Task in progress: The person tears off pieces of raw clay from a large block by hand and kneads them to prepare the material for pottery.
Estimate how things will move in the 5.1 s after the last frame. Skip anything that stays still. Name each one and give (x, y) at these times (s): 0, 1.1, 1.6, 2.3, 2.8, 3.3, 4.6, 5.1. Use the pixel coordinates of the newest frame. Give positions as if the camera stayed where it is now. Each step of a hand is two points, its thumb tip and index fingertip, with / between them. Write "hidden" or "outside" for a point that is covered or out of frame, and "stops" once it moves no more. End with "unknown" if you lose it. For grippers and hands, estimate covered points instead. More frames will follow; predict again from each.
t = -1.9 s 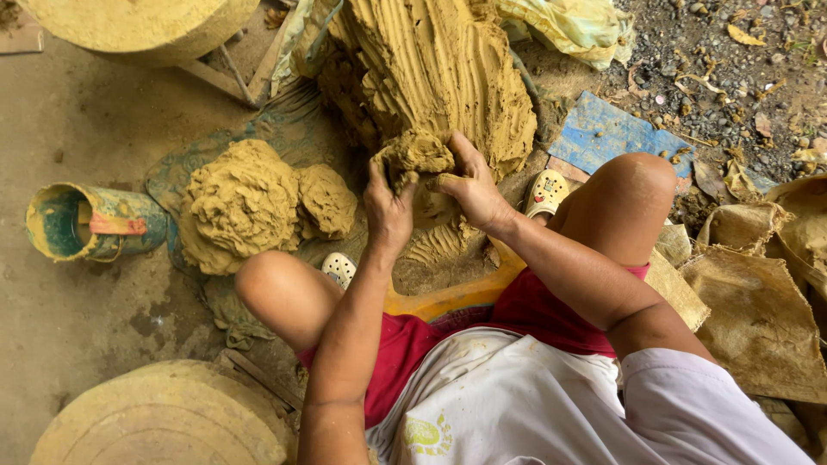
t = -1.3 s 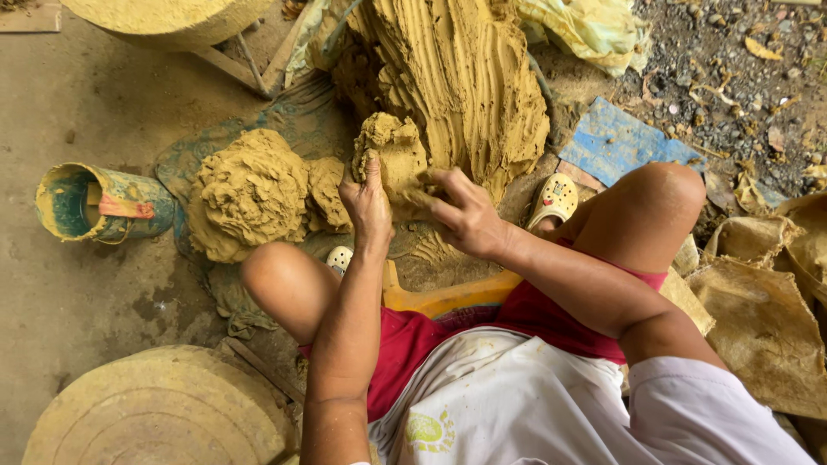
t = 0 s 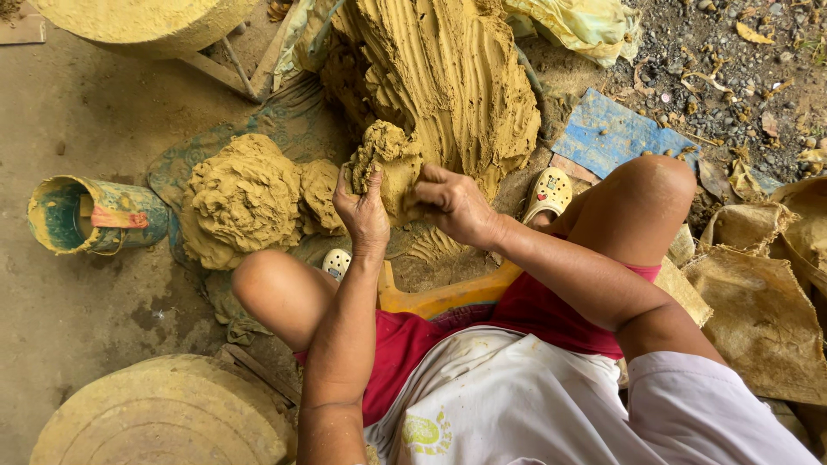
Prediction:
lump of yellow clay: (389, 168) (427, 178) (419, 184) (432, 177) (413, 185) (414, 173) (404, 181) (408, 162)
left hand: (377, 168)/(368, 158) (388, 188)/(392, 175) (430, 185)/(413, 162) (405, 199)/(389, 166) (393, 168)/(390, 179) (385, 167)/(386, 167) (366, 171)/(370, 188) (399, 174)/(381, 151)
right hand: (409, 219)/(407, 211) (429, 208)/(438, 124) (443, 201)/(442, 176) (462, 174)/(451, 139) (456, 199)/(458, 99) (422, 180)/(433, 137) (435, 188)/(424, 151) (439, 185)/(443, 151)

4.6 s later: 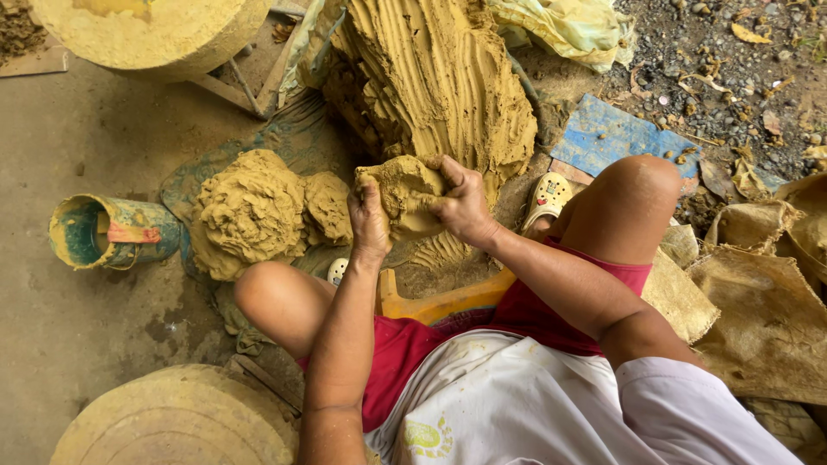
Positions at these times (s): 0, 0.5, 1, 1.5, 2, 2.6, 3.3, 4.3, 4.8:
lump of yellow clay: (403, 191) (405, 173) (422, 186) (428, 180) (437, 211) (177, 296) hidden hidden hidden
left hand: (366, 182)/(371, 199) (397, 185)/(379, 163) (402, 195)/(375, 174) (424, 181)/(394, 160) (274, 211)/(222, 200) (172, 278)/(166, 272) (238, 227)/(227, 217) (380, 249)/(362, 220) (380, 207)/(362, 185)
right hand: (433, 198)/(421, 162) (436, 194)/(439, 161) (435, 186)/(433, 151) (449, 177)/(475, 141) (454, 209)/(449, 183) (477, 81)/(478, 56) (413, 220)/(404, 214) (449, 237)/(436, 224) (401, 54)/(380, 32)

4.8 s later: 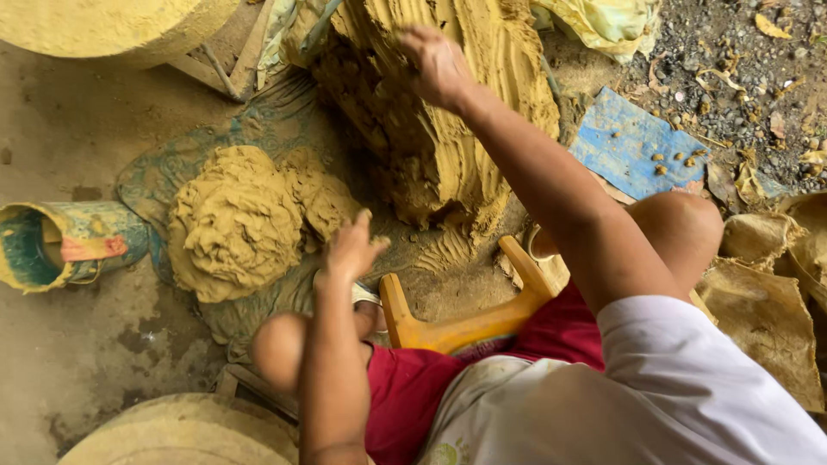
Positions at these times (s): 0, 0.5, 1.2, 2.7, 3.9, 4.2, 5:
lump of yellow clay: hidden hidden (395, 69) (498, 260) (457, 234) (444, 269) (418, 260)
left hand: (391, 239)/(369, 210) (408, 249)/(389, 211) (397, 245)/(378, 207) (486, 278)/(449, 219) (465, 249)/(439, 219) (423, 241)/(411, 232) (397, 240)/(396, 238)

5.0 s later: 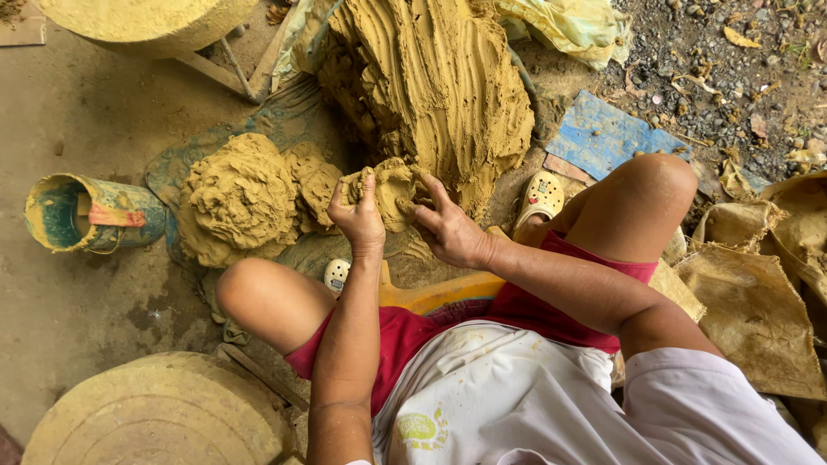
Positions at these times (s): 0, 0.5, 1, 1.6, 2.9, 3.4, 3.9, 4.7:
lump of yellow clay: (386, 192) (408, 188) (427, 185) (420, 197) (401, 184) (403, 187) (384, 190) (384, 183)
left hand: (368, 175)/(367, 174) (371, 183)/(375, 173) (441, 221)/(402, 158) (378, 187)/(387, 184) (378, 182)/(386, 184) (381, 184)/(389, 196) (347, 180)/(359, 203) (357, 177)/(368, 182)
right hand: (421, 230)/(406, 208) (414, 220)/(416, 158) (445, 184)/(438, 170) (446, 180)/(429, 125) (423, 204)/(416, 189) (419, 207)/(422, 205) (429, 192)/(424, 190) (425, 204)/(415, 192)

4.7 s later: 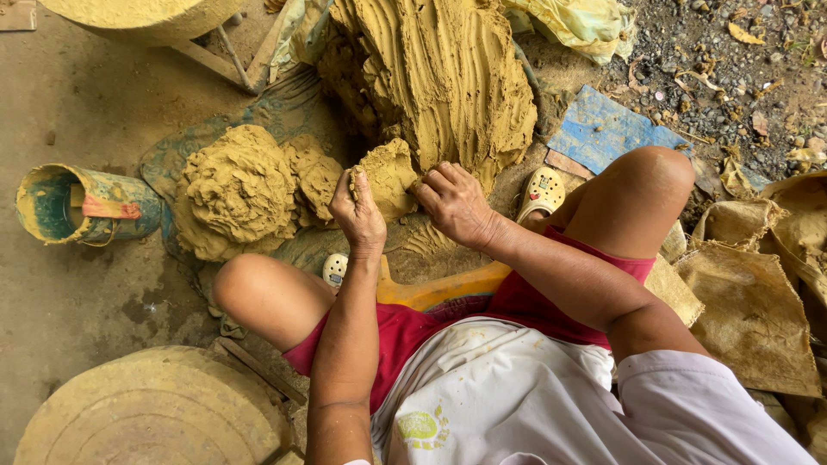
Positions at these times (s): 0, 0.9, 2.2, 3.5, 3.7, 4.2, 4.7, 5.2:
lump of yellow clay: (386, 178) (330, 183) (436, 167) (419, 195) (401, 193) (417, 158) (428, 188) (425, 197)
left hand: (360, 171)/(371, 177) (276, 184)/(291, 185) (370, 180)/(392, 140) (407, 176)/(399, 171) (362, 158)/(369, 180) (379, 179)/(377, 172) (407, 198)/(381, 149) (399, 172)/(405, 185)
right hand: (428, 200)/(418, 187) (450, 191)/(443, 181) (445, 155)/(446, 145) (442, 215)/(422, 162) (443, 207)/(444, 111) (437, 188)/(437, 124) (450, 204)/(430, 153) (435, 204)/(427, 143)

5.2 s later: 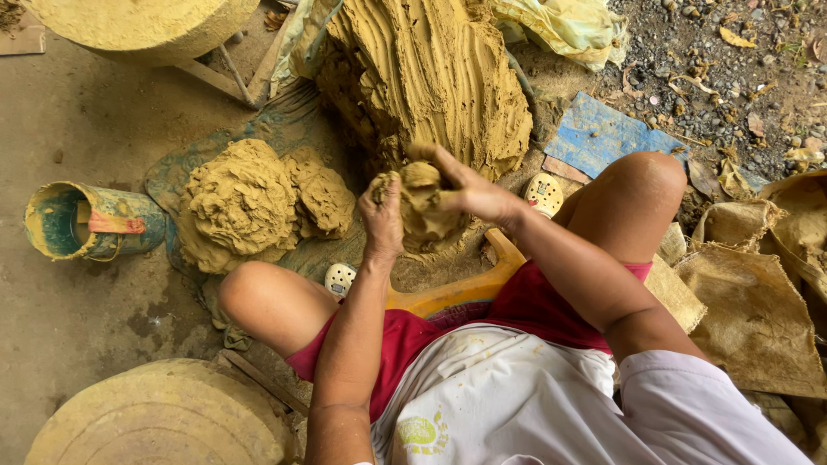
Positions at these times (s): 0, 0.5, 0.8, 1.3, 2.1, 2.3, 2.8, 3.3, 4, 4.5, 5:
lump of yellow clay: (419, 203) (404, 196) (407, 188) (419, 166) (401, 186) (397, 184) (394, 184) (418, 197) (396, 188) (419, 186) (414, 205)
left hand: (393, 179)/(399, 191) (362, 183)/(374, 169) (347, 174)/(341, 152) (415, 181)/(411, 169) (381, 175)/(390, 177) (381, 181)/(389, 185) (377, 184)/(383, 201) (373, 201)/(363, 155) (351, 183)/(373, 192) (367, 197)/(381, 183) (391, 178)/(392, 199)
right hand: (428, 210)/(419, 150) (424, 203)/(412, 165) (435, 181)/(433, 168) (435, 178)/(436, 153) (418, 199)/(422, 133) (407, 217)/(425, 121) (416, 222)/(416, 146) (432, 182)/(420, 176) (416, 228)/(413, 140) (429, 178)/(428, 166) (423, 209)/(412, 173)

